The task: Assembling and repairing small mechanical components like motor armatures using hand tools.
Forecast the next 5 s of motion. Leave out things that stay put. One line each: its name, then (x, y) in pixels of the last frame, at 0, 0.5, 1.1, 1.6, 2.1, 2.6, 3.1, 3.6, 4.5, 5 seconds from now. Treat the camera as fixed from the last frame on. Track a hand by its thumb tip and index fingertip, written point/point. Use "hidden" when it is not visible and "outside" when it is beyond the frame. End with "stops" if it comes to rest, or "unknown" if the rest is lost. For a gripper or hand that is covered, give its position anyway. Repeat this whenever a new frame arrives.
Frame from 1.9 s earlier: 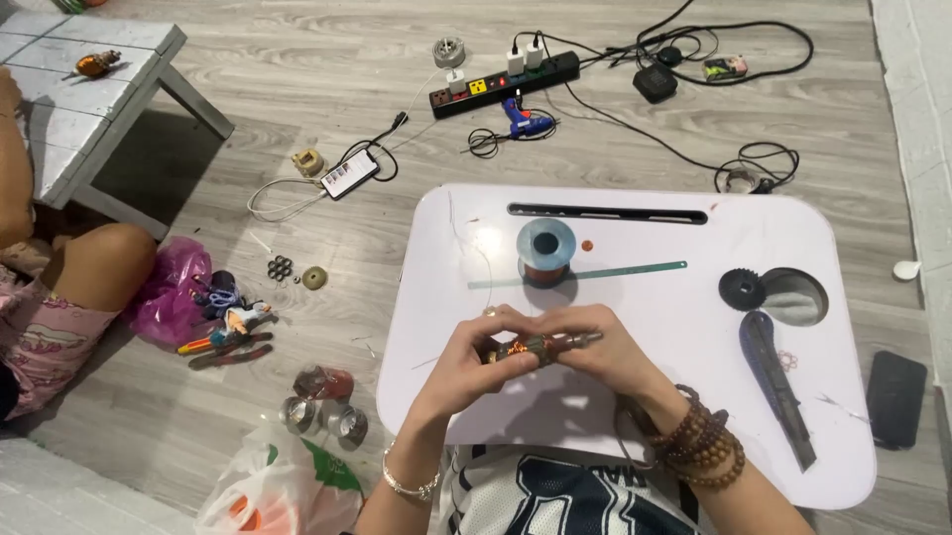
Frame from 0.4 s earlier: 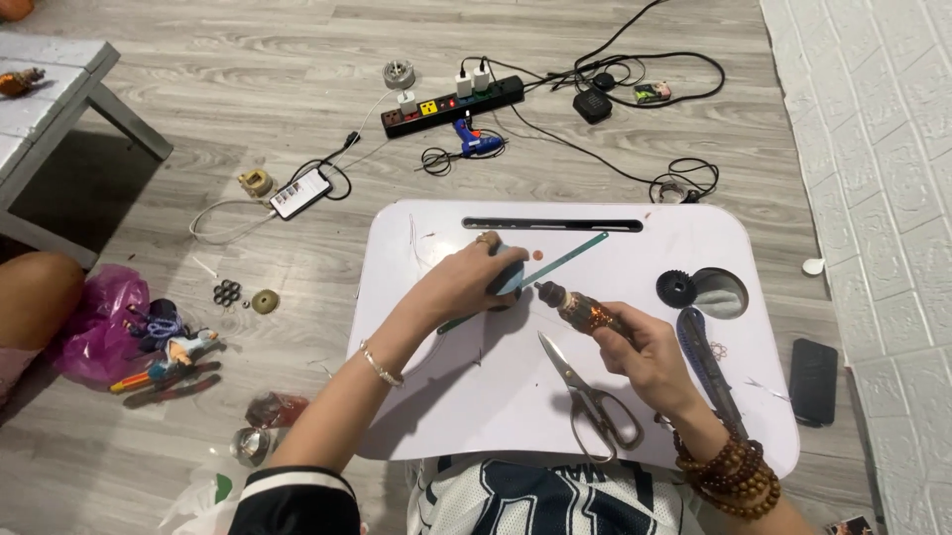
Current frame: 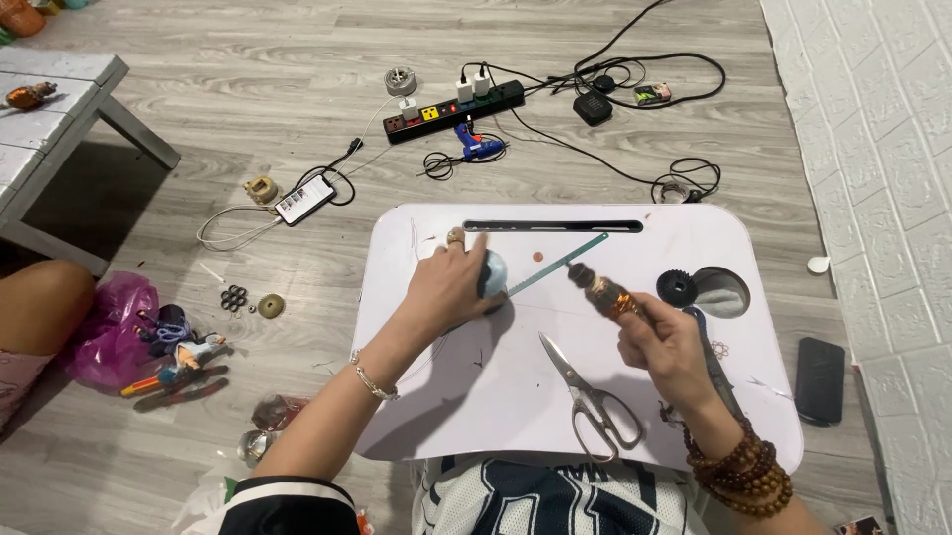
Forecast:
copper-wound motor armature: (611, 299) (635, 294) (628, 298) (619, 320) (591, 387) (612, 284) (579, 313) (584, 286) (676, 281) (656, 280)
blue spool of copper wire: (488, 278) (480, 259) (505, 276) (505, 276) (505, 276) (505, 276) (505, 276) (523, 274) (480, 246) (454, 258)
left hand: (500, 297)/(477, 240) (494, 284)/(474, 230) (547, 313)/(557, 280) (579, 319)/(582, 323) (560, 309)/(567, 311) (565, 320)/(569, 323) (553, 316)/(555, 312) (551, 322)/(562, 291) (492, 268)/(484, 224) (579, 308)/(576, 257)
right hand: (624, 315)/(605, 304) (652, 311)/(630, 308) (643, 313)/(624, 318) (617, 342)/(626, 313) (604, 393)/(584, 377) (623, 298)/(615, 293) (579, 334)/(585, 309) (600, 298)/(580, 286) (698, 290)/(668, 284) (677, 292)/(647, 281)

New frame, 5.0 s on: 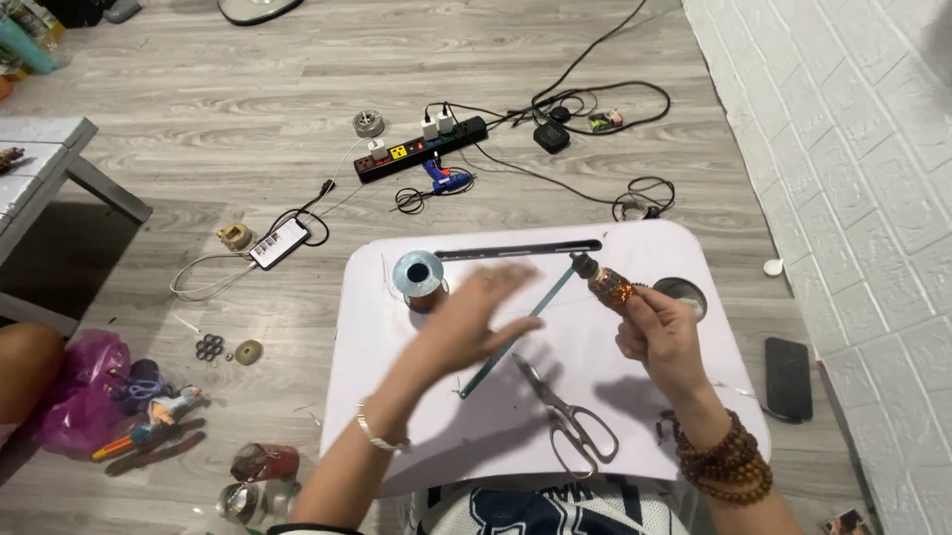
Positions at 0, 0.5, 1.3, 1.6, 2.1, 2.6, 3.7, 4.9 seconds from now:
copper-wound motor armature: (613, 290) (566, 276) (543, 271) (539, 338) (537, 272) (548, 286) (539, 302) (544, 277)
left hand: (542, 321)/(537, 273) (558, 332)/(540, 350) (521, 290)/(522, 301) (516, 303)/(509, 309) (530, 298)/(527, 302) (513, 282)/(506, 280) (530, 298)/(531, 293) (520, 295)/(519, 286)
right hand: (632, 299)/(606, 292) (583, 283)/(561, 288) (562, 270)/(551, 289) (551, 330)/(542, 326) (544, 279)/(539, 280) (570, 286)/(553, 285) (526, 307)/(531, 293) (561, 272)/(550, 298)

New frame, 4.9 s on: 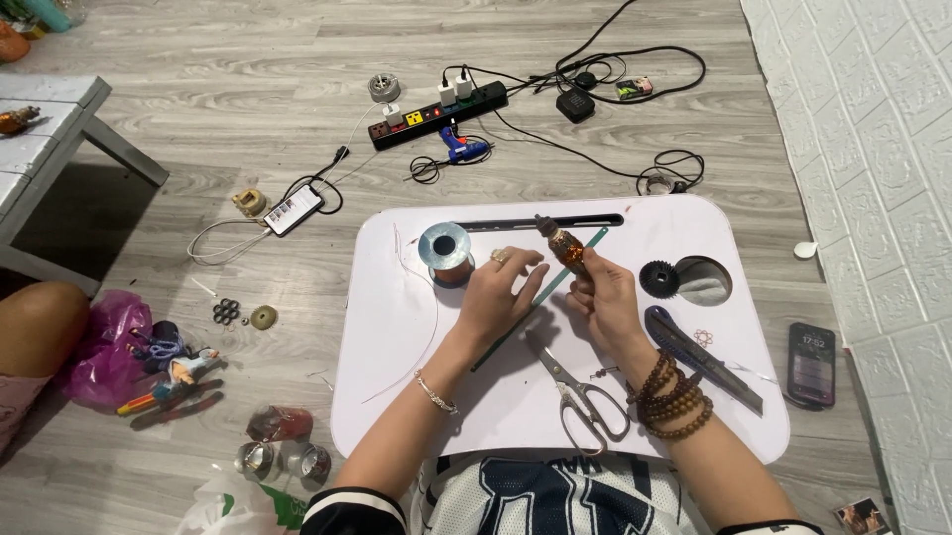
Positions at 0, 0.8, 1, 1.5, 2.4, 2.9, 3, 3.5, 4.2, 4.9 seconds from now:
copper-wound motor armature: (568, 250) (536, 289) (553, 280) (572, 258) (577, 258) (582, 259) (581, 263) (575, 270) (558, 268) (580, 262)
left hand: (543, 268)/(542, 258) (508, 236)/(506, 237) (515, 259)/(513, 256) (548, 283)/(553, 280) (560, 289)/(559, 297) (557, 279)/(558, 256) (559, 277)/(560, 259) (561, 270)/(533, 246) (576, 285)/(564, 257) (558, 277)/(563, 262)
right hand: (586, 244)/(573, 272) (552, 284)/(539, 281) (572, 271)/(555, 289) (584, 256)/(571, 254) (597, 249)/(587, 280) (602, 245)/(598, 279) (598, 247)/(596, 283) (590, 255)/(588, 290) (583, 264)/(572, 293) (599, 246)/(596, 283)

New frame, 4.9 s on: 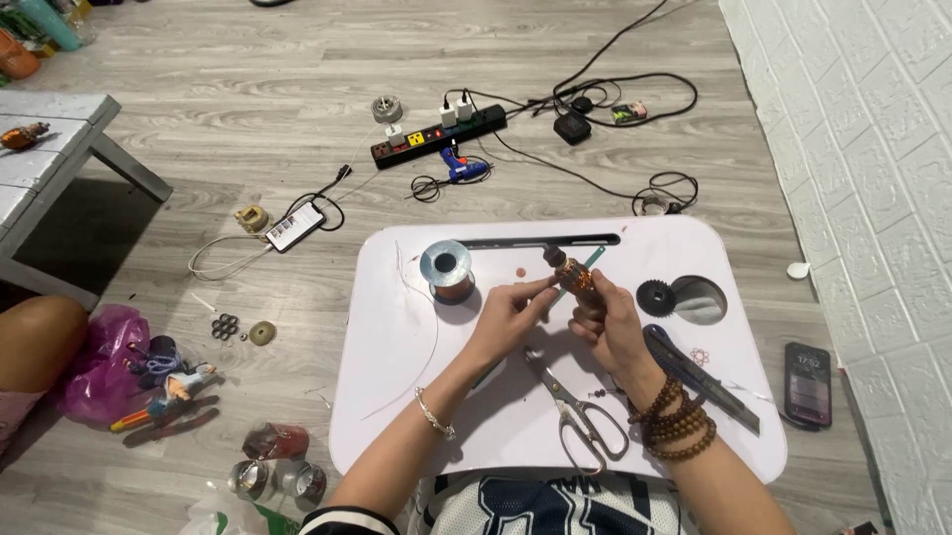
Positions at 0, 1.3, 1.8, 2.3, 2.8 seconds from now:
copper-wound motor armature: (576, 279) (606, 258) (614, 248) (597, 280) (567, 282)
left hand: (555, 294)/(560, 280) (562, 312)/(566, 314) (566, 321)/(570, 324) (541, 293)/(541, 304) (537, 282)/(539, 287)
right hand: (595, 265)/(591, 300) (630, 252)/(609, 277) (624, 251)/(620, 251) (619, 266)/(594, 283) (568, 283)/(573, 274)

